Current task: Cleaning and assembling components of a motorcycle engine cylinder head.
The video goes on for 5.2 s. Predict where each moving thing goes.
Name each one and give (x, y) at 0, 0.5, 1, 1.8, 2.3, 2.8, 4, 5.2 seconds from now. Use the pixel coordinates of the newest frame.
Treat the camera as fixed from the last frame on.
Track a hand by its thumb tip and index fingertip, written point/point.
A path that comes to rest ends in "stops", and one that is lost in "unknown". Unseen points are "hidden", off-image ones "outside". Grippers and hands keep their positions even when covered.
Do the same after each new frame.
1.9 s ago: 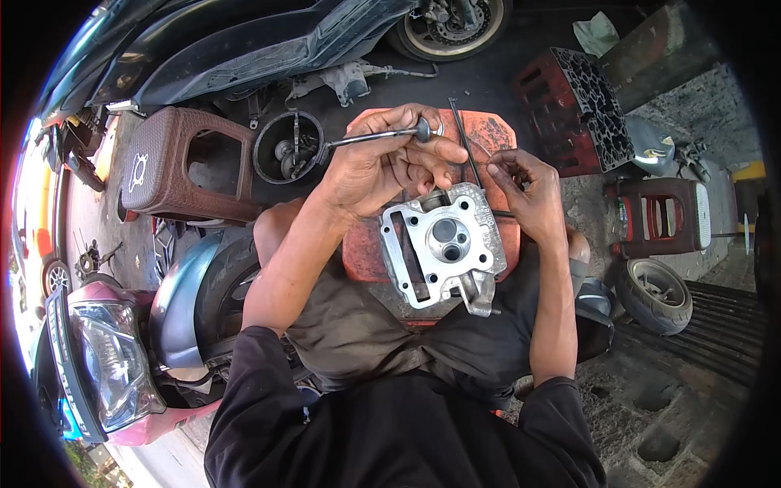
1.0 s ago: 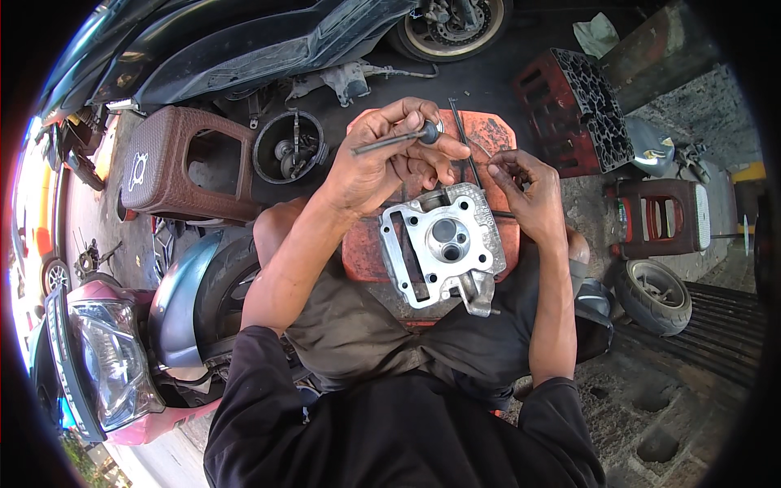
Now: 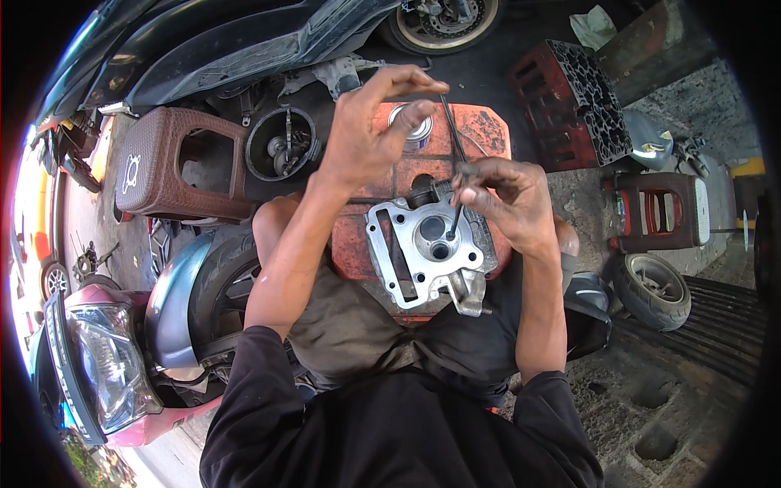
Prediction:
engine valve: (458, 210) (498, 166) (479, 110) hidden hidden hidden hidden hidden
small blue tin of paste: (412, 129) (411, 125) (428, 107) (480, 107) (501, 114) (516, 119) (543, 123) (470, 116)
round metal tin lid: (411, 121) (411, 121) (415, 98) (470, 93) (491, 101) (505, 109) (544, 113) (456, 110)
left hand: (435, 109)/(431, 84) (423, 152)/(422, 101) (443, 141)/(426, 70) (472, 217)/(480, 106) (455, 246)/(503, 157) (445, 223)/(505, 159) (429, 131)/(417, 130) (462, 147)/(461, 80)
right hand: (460, 189)/(454, 175) (493, 169)/(485, 159) (455, 121)/(461, 109) (544, 118)/(503, 116) (559, 126)/(518, 109) (565, 125)/(525, 115) (582, 137)/(546, 114) (526, 119)/(506, 117)

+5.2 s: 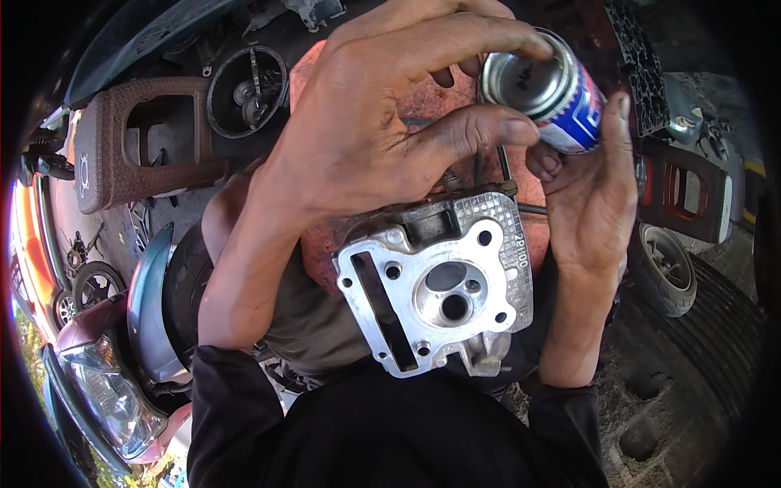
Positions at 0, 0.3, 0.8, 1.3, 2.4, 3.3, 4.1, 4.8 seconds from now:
engine valve: hidden hidden hidden hidden hidden (552, 85) (564, 103) (516, 107)
small blue tin of paste: (555, 95) (534, 98) (518, 93) (524, 87) (513, 80) (394, 12) (398, 28) (401, 32)
round metal tin lid: (527, 76) (501, 81) (481, 75) (497, 54) (488, 46) outside (394, 12) (400, 20)
bent metal wire: (535, 137) (535, 137) (535, 137) (535, 137) (535, 137) (535, 137) (535, 137) (519, 120)
left hand: (516, 142)/(529, 9) (510, 136)/(523, 35) (464, 112)/(503, 30) (474, 85)/(481, 53) (466, 77)/(463, 35) (428, 53)/outside (438, 71)/outside (439, 82)/outside
right hand: (614, 100)/(582, 87) (602, 93)/(548, 90) (578, 89)/(538, 90) (568, 87)/(533, 84) (565, 85)/(525, 69) (540, 90)/(536, 76) (537, 107)/(553, 76) (537, 137)/(547, 137)

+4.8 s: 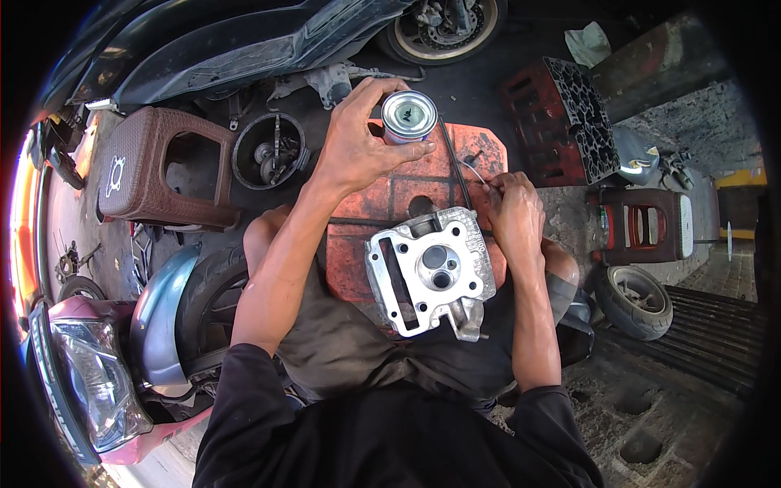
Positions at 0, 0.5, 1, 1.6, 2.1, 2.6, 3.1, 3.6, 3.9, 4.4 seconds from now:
small blue tin of paste: (409, 121) (408, 126) (413, 138) (418, 148) (412, 147) (398, 126) (388, 120) (377, 116) (396, 116) (391, 120)
round metal tin lid: (409, 113) (406, 120) (414, 132) (433, 142) (424, 139) (405, 116) (393, 110) (379, 105) (403, 106) (395, 110)
bent metal wire: (477, 174) (522, 186) (482, 158) (479, 174) (468, 168) (459, 148) (451, 141) (440, 133) (459, 137) (449, 138)
left hand: (428, 150)/(407, 92) (433, 153)/(407, 97) (442, 167)/(413, 111) (449, 189)/(441, 127) (455, 184)/(434, 119) (450, 148)/(409, 97) (439, 132)/(392, 87) (432, 117)/(379, 82) (441, 128)/(401, 85) (443, 139)/(405, 92)
right hand: (493, 188)/(501, 188) (539, 209)/(538, 199) (521, 172)/(519, 156) (528, 184)/(511, 167) (507, 191)/(493, 169) (488, 195)/(477, 150) (469, 185)/(462, 136) (456, 181)/(449, 129) (488, 179)/(478, 130) (473, 187)/(462, 136)

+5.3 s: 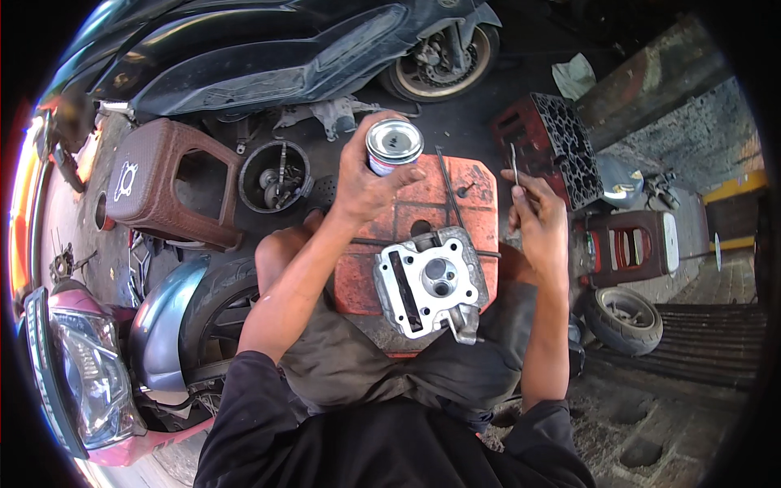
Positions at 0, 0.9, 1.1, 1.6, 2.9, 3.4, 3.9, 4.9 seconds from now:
engine valve: (465, 189) (465, 189) (465, 189) (465, 189) (465, 189) (468, 188) (464, 183) (460, 172)
small blue tin of paste: (393, 148) (408, 186) (404, 185) (402, 186) (402, 186) (402, 186) (402, 186) (414, 183)
round metal tin lid: (394, 139) (408, 183) (404, 183) (400, 180) (376, 142) (364, 173) (369, 179) (382, 178)
bent metal wire: (515, 167) (571, 246) hidden hidden hidden hidden hidden hidden
left hand: (428, 175)/(403, 123) (413, 220)/(411, 167) (407, 223)/(416, 165) (399, 204)/(408, 178) (363, 128)/(369, 134) (361, 157)/(360, 159) (357, 167)/(363, 156) (406, 205)/(419, 158)
right hand: (515, 191)/(508, 178) (561, 234)/(570, 226) (539, 285)/(542, 276) (533, 285)/(535, 276) (488, 190)/(492, 169) (469, 196)/(471, 179) (467, 183)/(469, 177) (469, 186)/(469, 179)

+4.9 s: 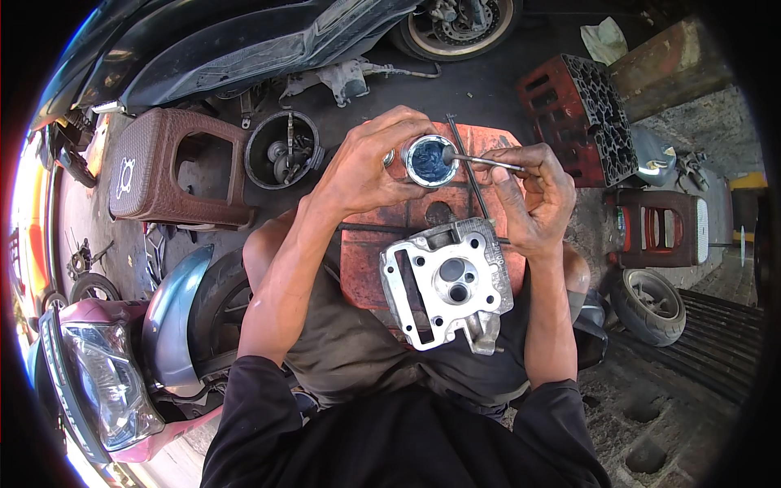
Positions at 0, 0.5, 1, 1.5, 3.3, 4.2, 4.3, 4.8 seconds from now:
engine valve: (483, 161) (464, 170) stops
left hand: (420, 186)/(434, 130) (428, 180)/(430, 127) stops
right hand: (495, 167)/(495, 159) (474, 182)/(478, 172) (470, 186)/(475, 174) (466, 189)/(472, 179) (461, 182)/(481, 185) (462, 180)/(482, 189) (464, 180)/(483, 186) (463, 179)/(478, 179)

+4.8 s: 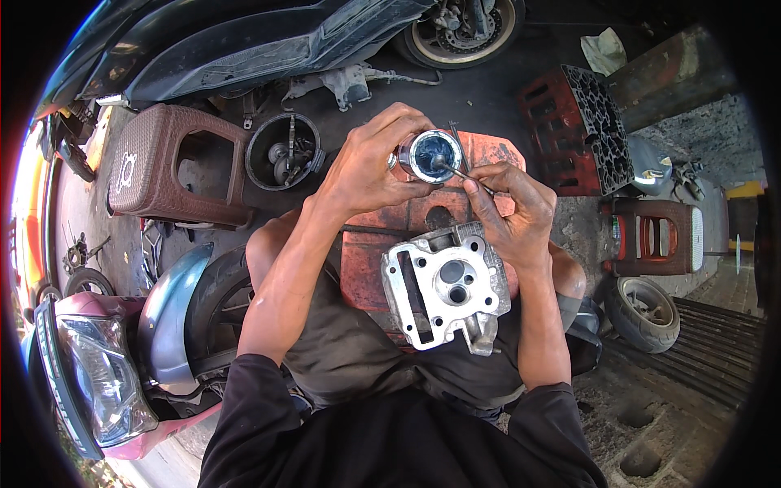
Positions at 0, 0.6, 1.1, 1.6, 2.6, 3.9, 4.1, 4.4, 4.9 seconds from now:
engine valve: (463, 176) (468, 172) (467, 171) (470, 167) (472, 168) (474, 174) (478, 172) (481, 170) (477, 164)
small blue tin of paste: (431, 156) (433, 157) (436, 161) (435, 161) (441, 159) (430, 171) (435, 170) (441, 168) (444, 167)
left hand: (433, 180)/(433, 129) (435, 180)/(436, 131) (432, 184)/(440, 134) (430, 185)/(441, 133) (432, 184)/(442, 131) (430, 202)/(435, 153) (428, 196)/(437, 153) (435, 196)/(443, 150) (440, 192)/(453, 140)
right hand: (465, 184)/(479, 185) (473, 181)/(482, 174) (472, 178)/(480, 174) (478, 173)/(486, 172) (475, 175)/(488, 172) (480, 182)/(494, 181) (480, 178)/(494, 184) (477, 179)/(493, 185) (477, 168)/(488, 174)

